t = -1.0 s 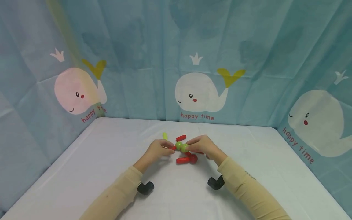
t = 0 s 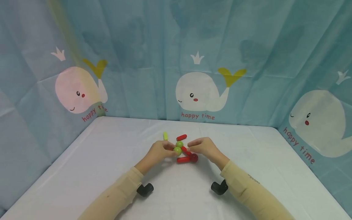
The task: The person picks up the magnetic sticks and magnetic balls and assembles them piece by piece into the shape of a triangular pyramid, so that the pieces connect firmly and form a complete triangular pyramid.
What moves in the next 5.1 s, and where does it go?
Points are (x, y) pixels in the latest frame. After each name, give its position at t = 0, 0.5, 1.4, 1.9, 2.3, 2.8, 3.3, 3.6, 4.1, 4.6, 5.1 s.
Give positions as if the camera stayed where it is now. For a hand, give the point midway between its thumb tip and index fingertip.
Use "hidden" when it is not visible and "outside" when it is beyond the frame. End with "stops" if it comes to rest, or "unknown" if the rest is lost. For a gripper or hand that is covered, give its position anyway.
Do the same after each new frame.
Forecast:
green magnetic ball: (178, 150) (174, 155) (172, 160) (172, 160) (174, 164) (176, 165) (176, 165) (179, 166) (185, 165) (186, 165) (188, 164)
green magnetic ball: (179, 144) (179, 144) (179, 144) (177, 144) (175, 147) (172, 147) (173, 148) (170, 150) (168, 155) stops
red magnetic ball: (194, 158) (194, 158) (194, 158) (194, 156) (194, 155) (191, 152) (191, 152) (189, 149) (185, 146) stops
red magnetic stick: (172, 148) (172, 148) (172, 148) (170, 148) (167, 153) (166, 156) (166, 156) (166, 159) (170, 165) (173, 168) (175, 165)
red magnetic stick: (186, 152) (186, 152) (186, 152) (185, 149) (184, 150) (182, 150) (182, 150) (179, 149) (177, 151) stops
left hand: (174, 152) (169, 157) (166, 154) (162, 151) (161, 153) (161, 151) (169, 147) (167, 149) (165, 156) stops
right hand: (184, 149) (189, 157) (189, 157) (188, 155) (188, 155) (188, 152) (181, 164) (181, 163) (184, 159) stops

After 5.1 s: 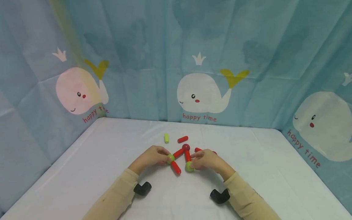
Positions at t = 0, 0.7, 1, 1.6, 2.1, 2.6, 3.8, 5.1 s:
red magnetic stick: (175, 167) (177, 164) (178, 164) (179, 163) (180, 162) stops
right hand: (186, 163) (187, 163) (187, 162) (188, 162) (188, 162) (189, 161) (200, 145) (198, 151)

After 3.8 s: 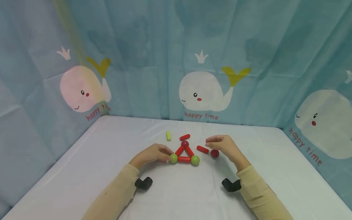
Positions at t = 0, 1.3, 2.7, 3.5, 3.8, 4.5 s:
red magnetic stick: (202, 150) (202, 149) (204, 143) (199, 145) (197, 146) (192, 149)
right hand: (202, 142) (200, 148) (200, 143) (196, 144) (194, 145) (189, 148)

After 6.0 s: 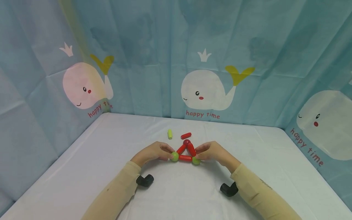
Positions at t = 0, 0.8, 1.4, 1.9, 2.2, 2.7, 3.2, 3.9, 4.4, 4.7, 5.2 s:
lime green magnetic stick: (170, 134) (170, 134) (170, 134) (170, 135) (171, 135) (173, 137) (174, 141) (176, 142) (180, 145) stops
left hand: (171, 156) (171, 157) (164, 140) (165, 135) (165, 136) (167, 140) (168, 145) (171, 146) (175, 148) (177, 149) (177, 151)

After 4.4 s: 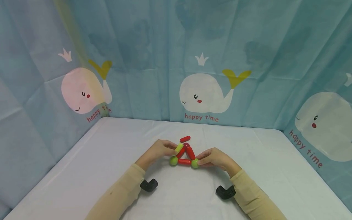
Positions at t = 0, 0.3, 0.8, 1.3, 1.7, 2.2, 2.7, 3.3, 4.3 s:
green magnetic ball: (195, 163) (195, 163) (195, 163) (195, 163) (196, 162) (196, 160) (195, 160) (194, 157) (194, 150)
green magnetic ball: (174, 161) (174, 161) (174, 161) (174, 161) (174, 161) (175, 164) (174, 164) (178, 170) (192, 169)
red magnetic ball: (186, 145) (186, 145) (186, 145) (186, 145) (186, 145) (181, 146) (181, 146) (175, 150) (175, 156)
red magnetic stick: (184, 162) (184, 162) (184, 162) (184, 162) (184, 162) (185, 162) (185, 162) (187, 162) (194, 158)
red magnetic stick: (181, 153) (181, 153) hidden hidden hidden hidden hidden (175, 158) (182, 162)
lime green magnetic stick: (179, 149) (180, 150) (180, 151) (180, 151) (180, 151) (179, 153) (178, 153) (180, 157) (189, 157)
right hand: (193, 162) (193, 162) (193, 162) (193, 162) (193, 161) (194, 159) (192, 159) (192, 156) (193, 149)

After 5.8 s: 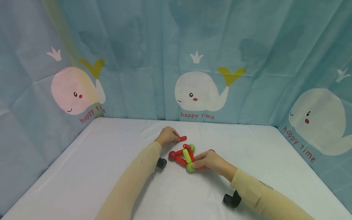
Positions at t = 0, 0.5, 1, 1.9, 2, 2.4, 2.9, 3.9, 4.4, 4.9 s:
green magnetic ball: (192, 148) (190, 145) (189, 144) (187, 142) stops
green magnetic ball: (190, 168) (192, 165) (193, 164) (193, 161) stops
red magnetic stick: (181, 139) (173, 144) (170, 146) (173, 144) (174, 143) (177, 145) (178, 147) stops
left hand: (175, 140) (166, 146) (165, 148) (168, 146) (169, 145) (172, 147) (175, 148) (179, 144) stops
right hand: (189, 164) (190, 163) (191, 161) (192, 158) (192, 158) (187, 150) stops

